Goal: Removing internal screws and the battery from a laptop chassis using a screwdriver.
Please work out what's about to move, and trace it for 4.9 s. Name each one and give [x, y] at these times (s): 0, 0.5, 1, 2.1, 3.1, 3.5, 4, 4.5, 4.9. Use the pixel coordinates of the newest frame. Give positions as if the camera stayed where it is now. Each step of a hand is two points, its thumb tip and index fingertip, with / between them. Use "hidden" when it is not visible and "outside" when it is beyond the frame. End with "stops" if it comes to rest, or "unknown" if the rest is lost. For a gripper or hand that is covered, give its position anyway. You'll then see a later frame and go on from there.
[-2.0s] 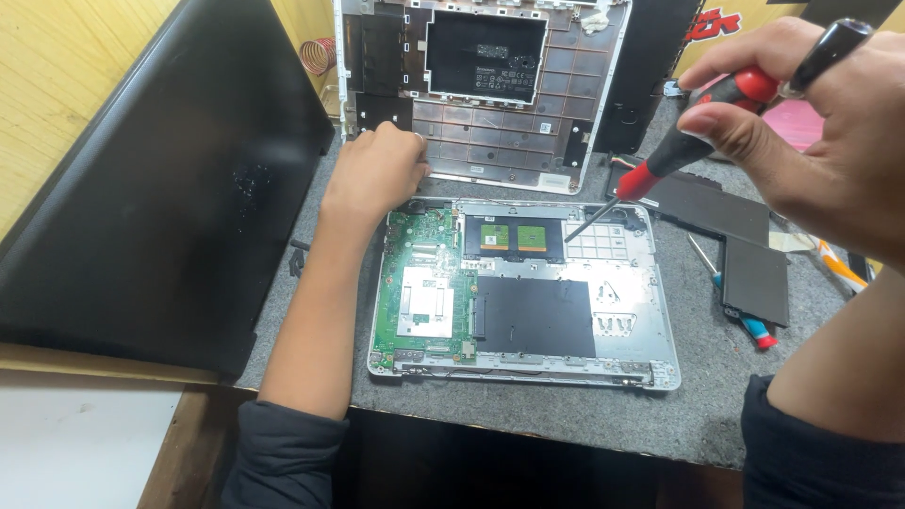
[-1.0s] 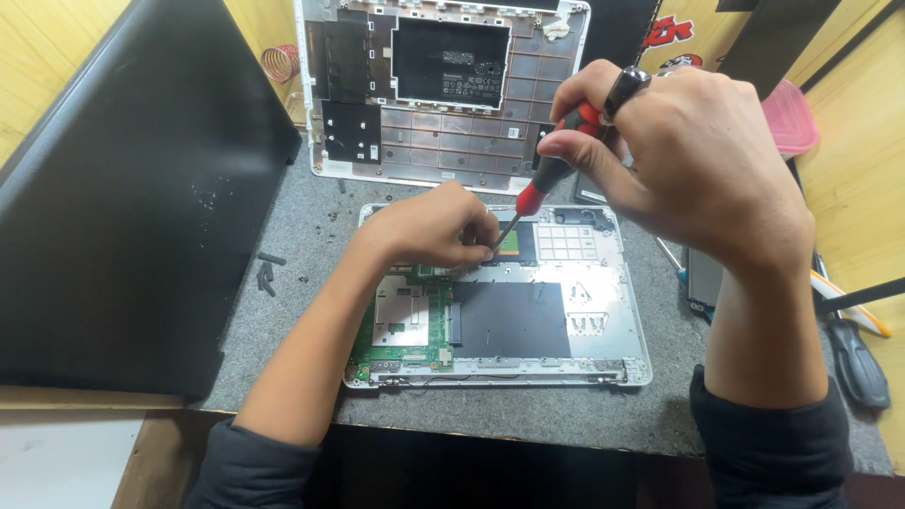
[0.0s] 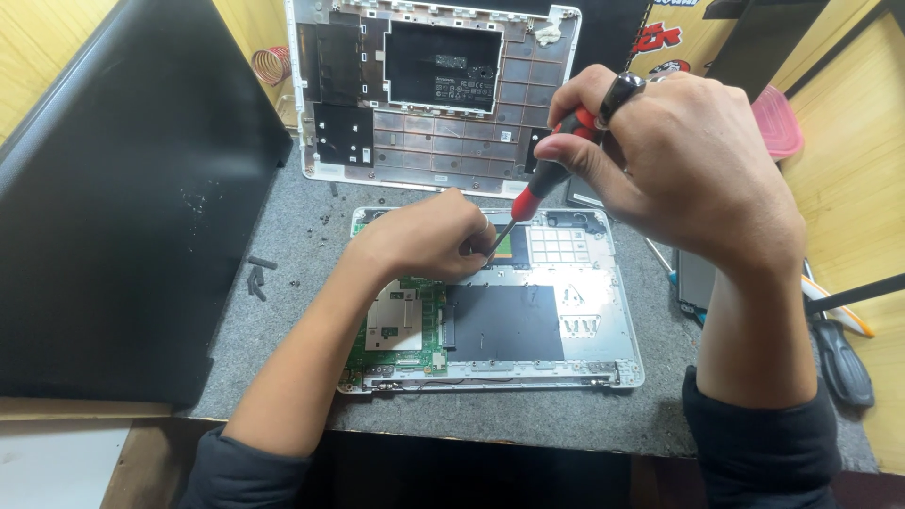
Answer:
red and black screwdriver: [543, 181] [515, 203] [518, 192] [619, 136] [607, 136] [561, 149] [502, 176] [493, 182] [473, 191]
left hand: [469, 255]/[463, 269] [495, 259]/[512, 256] [519, 273]/[498, 239] [474, 265]/[487, 259] [379, 186]/[386, 193] [379, 164]/[383, 171] [447, 260]/[455, 264] [439, 265]/[446, 266] [439, 267]/[439, 267]
right hand: [541, 145]/[571, 122] [520, 200]/[502, 176] [508, 145]/[520, 139] [613, 84]/[663, 63] [608, 77]/[650, 71] [541, 108]/[596, 81] [486, 141]/[524, 110] [480, 154]/[515, 120] [474, 165]/[477, 120]

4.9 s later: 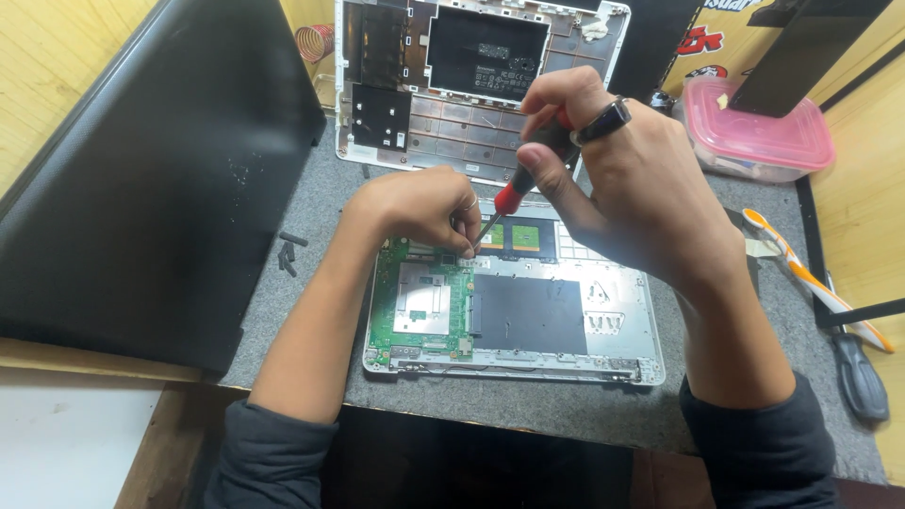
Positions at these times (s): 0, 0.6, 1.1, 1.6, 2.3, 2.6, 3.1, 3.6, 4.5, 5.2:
red and black screwdriver: [522, 180] [504, 176] [507, 184] [488, 176] [511, 166] [524, 158] [494, 160] [547, 147] [584, 130] [565, 138]
left hand: [467, 256]/[466, 256] [483, 241]/[483, 234] [483, 245]/[494, 245] [477, 252]/[474, 240] [486, 232]/[495, 236] [496, 259]/[464, 215] [486, 253]/[473, 226] [457, 251]/[467, 238] [398, 168]/[407, 171] [391, 181]/[405, 192]
right hand: [525, 154]/[533, 110] [507, 137]/[501, 109] [504, 155]/[488, 105] [481, 173]/[473, 135] [511, 152]/[494, 59] [494, 140]/[500, 78] [479, 167]/[488, 78] [525, 121]/[564, 52] [562, 96]/[615, 31] [540, 125]/[586, 51]

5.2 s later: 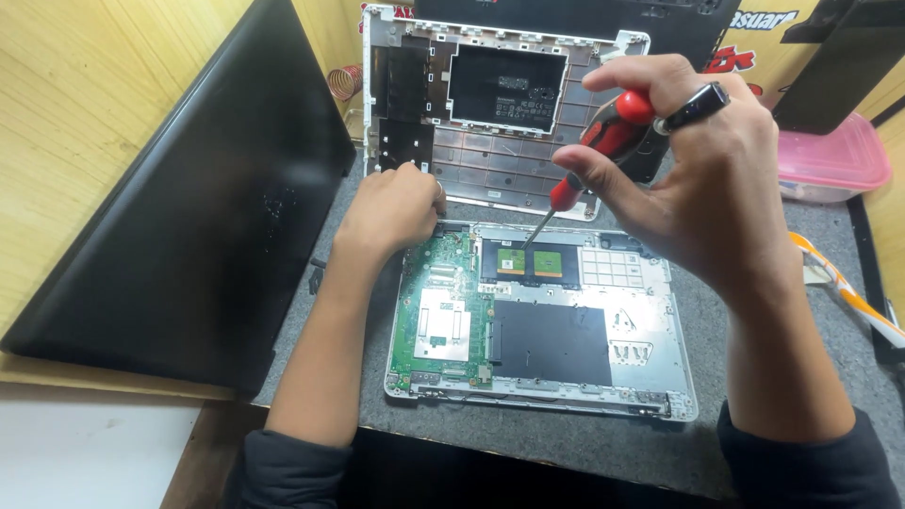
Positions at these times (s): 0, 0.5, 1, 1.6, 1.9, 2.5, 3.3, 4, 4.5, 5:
red and black screwdriver: [581, 173] [549, 176] [530, 167] [503, 153] [498, 155] [505, 152] [498, 149] [503, 154] [502, 158] [500, 161]
left hand: [419, 210]/[433, 220] [468, 218]/[487, 203] [469, 229]/[479, 238] [466, 228]/[475, 242] [459, 228]/[470, 241] [467, 231]/[473, 241] [472, 236]/[468, 240] [469, 234]/[459, 243] [494, 215]/[512, 204] [512, 230]/[470, 213]
right hand: [556, 161]/[598, 91] [534, 161]/[572, 92] [537, 153]/[557, 99] [492, 134]/[517, 89] [491, 134]/[517, 87] [500, 132]/[526, 82] [480, 110]/[527, 74] [503, 82]/[549, 90] [514, 113]/[528, 108] [482, 153]/[473, 109]

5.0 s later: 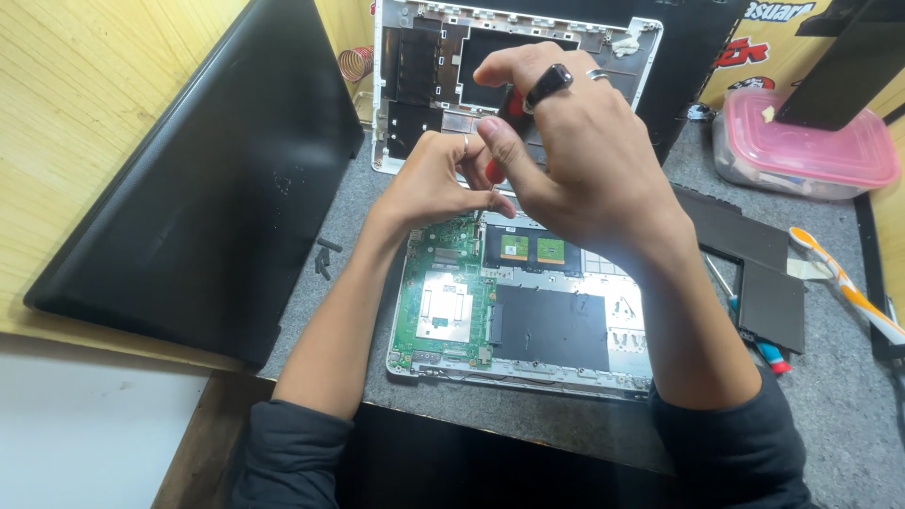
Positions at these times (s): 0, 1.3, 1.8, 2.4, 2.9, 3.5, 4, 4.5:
red and black screwdriver: [506, 139] [511, 130] [509, 131] [538, 111] [551, 108] stops
left hand: [516, 212]/[475, 193] [508, 217]/[484, 203] [493, 208]/[492, 207] [477, 223]/[477, 202] [473, 213]/[462, 221] [434, 180]/[425, 191] [419, 185]/[409, 196] [428, 174]/[416, 185]
right hand: [489, 129]/[482, 85] [494, 122]/[505, 61] [497, 141]/[493, 31] [536, 99]/[591, 110] [546, 92]/[625, 123] [557, 87]/[620, 92] [550, 97]/[607, 102] [555, 87]/[584, 76]

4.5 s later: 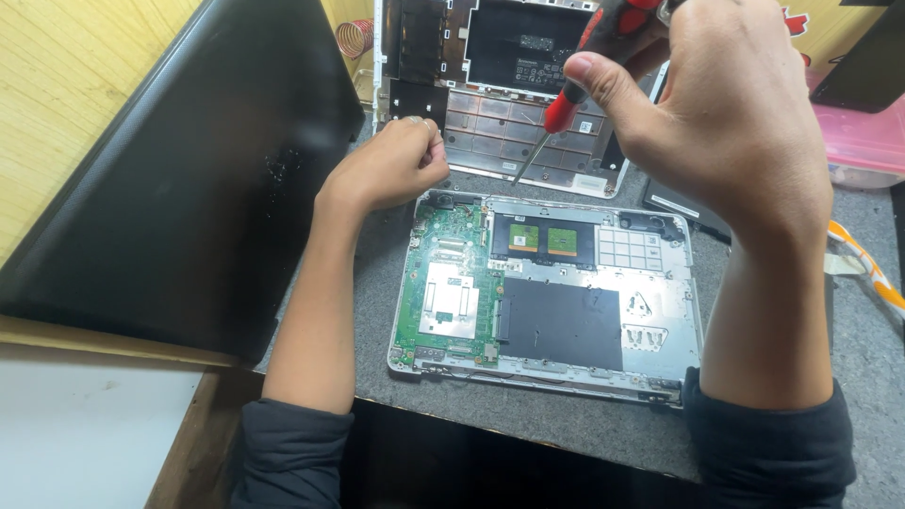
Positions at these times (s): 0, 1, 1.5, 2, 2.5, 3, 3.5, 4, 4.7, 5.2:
red and black screwdriver: [578, 88] [545, 132] [530, 145] [535, 163] [531, 175] [550, 200] [549, 231] [552, 217] [532, 227] [532, 226]
left hand: [433, 158]/[421, 170] [492, 227]/[511, 218] [494, 250]/[501, 252] [504, 269]/[497, 274] [502, 275]/[493, 276] [504, 286]/[494, 285] [518, 282]/[551, 267] [525, 269]/[531, 259] [523, 276]/[525, 266] [528, 286]/[529, 262]
right hand: [577, 61]/[609, 49] [538, 114]/[571, 103] [522, 121]/[562, 88] [525, 140]/[584, 158] [527, 164]/[573, 156] [555, 141]/[625, 161] [543, 201]/[616, 189] [533, 210]/[565, 142] [573, 196]/[570, 204] [526, 243]/[512, 189]

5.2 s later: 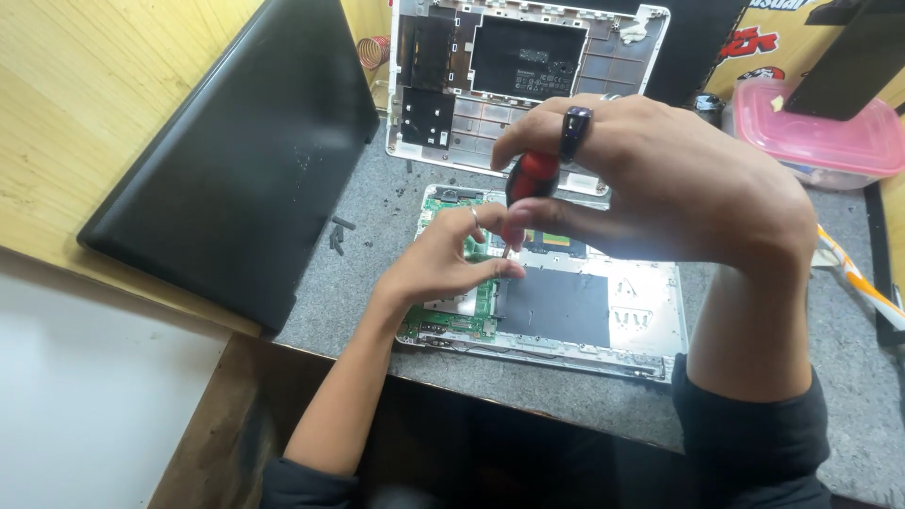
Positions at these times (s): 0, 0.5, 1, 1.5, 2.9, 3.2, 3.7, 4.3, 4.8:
red and black screwdriver: [523, 201] [494, 196] [524, 169] [514, 173] [609, 142] [597, 148] [599, 126] [570, 141] [533, 193]
left hand: [524, 269]/[525, 247] [523, 276]/[512, 254] [518, 259]/[529, 237] [515, 263]/[500, 251] [487, 270]/[496, 280] [494, 267]/[500, 270] [435, 156]/[425, 173] [414, 159]/[421, 165] [478, 275]/[492, 259]
right hand: [517, 215]/[507, 169] [513, 204]/[506, 140] [502, 154]/[518, 111] [484, 160]/[492, 118] [609, 126]/[662, 50] [597, 129]/[641, 68] [604, 109]/[663, 20] [561, 126]/[612, 87] [530, 171]/[559, 104]

